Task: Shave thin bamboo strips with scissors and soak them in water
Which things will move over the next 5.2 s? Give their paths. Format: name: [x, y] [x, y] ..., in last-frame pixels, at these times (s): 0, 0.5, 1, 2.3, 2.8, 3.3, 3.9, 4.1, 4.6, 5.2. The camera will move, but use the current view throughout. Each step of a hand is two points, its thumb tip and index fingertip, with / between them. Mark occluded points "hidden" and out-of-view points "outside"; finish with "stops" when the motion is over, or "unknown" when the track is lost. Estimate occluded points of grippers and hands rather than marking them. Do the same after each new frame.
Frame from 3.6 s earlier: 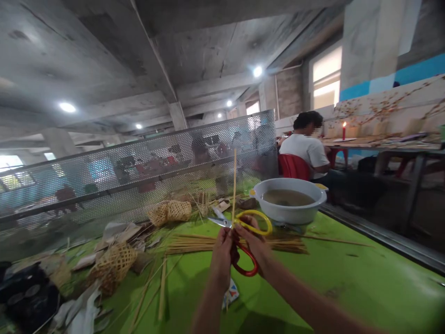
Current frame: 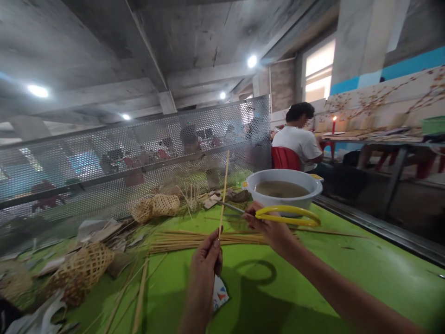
scissors with red and yellow handles: [259, 215] [253, 223] [246, 235] [246, 236] [250, 229] [253, 223] [248, 234] [251, 227] [252, 225] [244, 242]
thin bamboo strip: [220, 234] [218, 235] [217, 236] [217, 236] [218, 238] [218, 238] [216, 240] [217, 238] [217, 240] [216, 242]
right hand: [243, 215]/[248, 224] [238, 226]/[246, 235] [234, 233]/[241, 239] [233, 238]/[240, 242] [237, 230]/[244, 237] [239, 226]/[245, 233] [235, 234]/[244, 241] [238, 228]/[245, 236] [237, 227]/[244, 235] [232, 239]/[239, 245]

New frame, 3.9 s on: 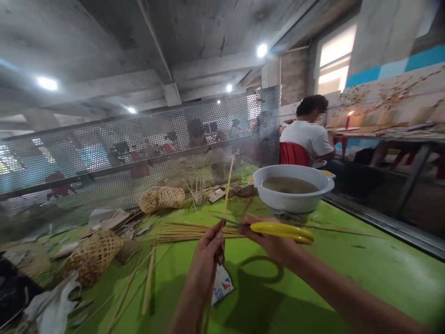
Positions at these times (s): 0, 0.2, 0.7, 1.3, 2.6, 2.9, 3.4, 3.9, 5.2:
scissors with red and yellow handles: [254, 227] [258, 221] [259, 218] [250, 235] [248, 241] [250, 234] [250, 235] [250, 238] [254, 228]
right hand: [241, 226]/[250, 233] [244, 221]/[251, 229] [243, 220]/[250, 228] [237, 231]/[244, 238] [235, 237]/[240, 241] [236, 233]/[243, 238] [236, 234]/[244, 240] [236, 236]/[243, 240] [239, 228]/[247, 235]

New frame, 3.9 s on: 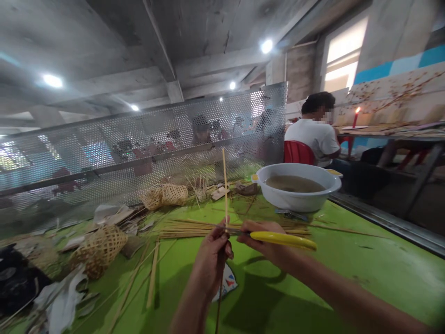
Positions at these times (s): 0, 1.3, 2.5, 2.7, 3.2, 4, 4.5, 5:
scissors with red and yellow handles: [254, 236] [258, 225] [259, 222] [254, 233] [257, 227] [258, 226] [263, 219] [262, 220]
right hand: [240, 234]/[247, 238] [243, 226]/[251, 232] [242, 226]/[250, 233] [240, 232]/[248, 237] [241, 228]/[249, 234] [242, 228]/[250, 233] [247, 218]/[254, 226] [246, 221]/[254, 229]

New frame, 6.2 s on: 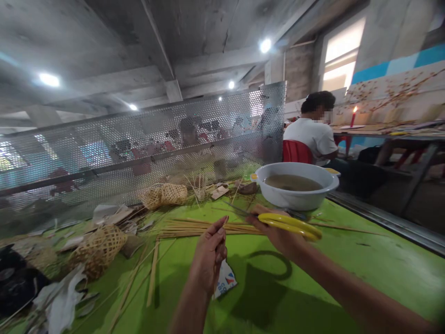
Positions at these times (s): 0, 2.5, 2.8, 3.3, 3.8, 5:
scissors with red and yellow handles: hidden [260, 222] [262, 220] [255, 231] [254, 235] [270, 210]
thin bamboo strip: [224, 227] [224, 230] [225, 230] [223, 231] [222, 231] [247, 232]
left hand: [227, 228]/[226, 218] [229, 232]/[227, 219] [229, 232]/[227, 218] [228, 233]/[227, 220] [228, 233]/[227, 219] [250, 246]/[246, 246]

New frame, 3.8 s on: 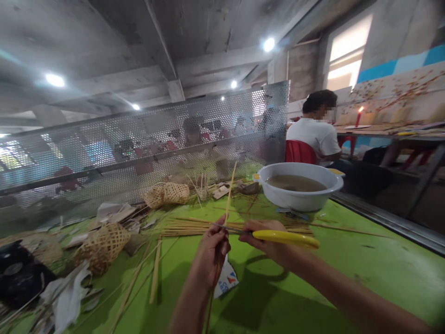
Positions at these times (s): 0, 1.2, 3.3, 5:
scissors with red and yellow handles: [256, 235] [271, 210] [260, 224] [257, 234]
thin bamboo strip: [224, 230] [249, 231] [229, 230] [228, 220]
left hand: [230, 232]/[228, 218] [251, 246]/[248, 245] [234, 230]/[234, 223] [229, 233]/[230, 220]
right hand: [242, 231]/[248, 238] [255, 206]/[257, 210] [246, 223]/[249, 228] [241, 232]/[241, 235]

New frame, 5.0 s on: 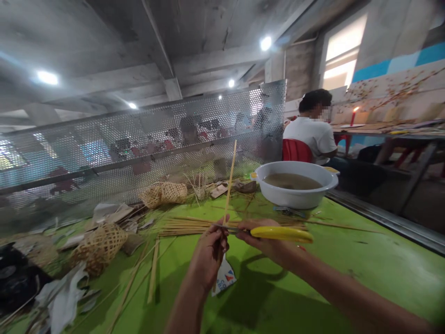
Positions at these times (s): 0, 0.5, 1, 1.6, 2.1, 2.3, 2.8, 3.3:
scissors with red and yellow handles: [254, 232] [258, 225] [260, 221] [261, 219] [253, 236] [257, 226] [259, 222] [259, 223]
right hand: [239, 230]/[239, 234] [242, 226]/[243, 231] [244, 221]/[244, 228] [244, 219]/[245, 225] [239, 230]/[240, 233] [241, 226]/[241, 229] [243, 222]/[243, 224] [244, 221]/[243, 222]

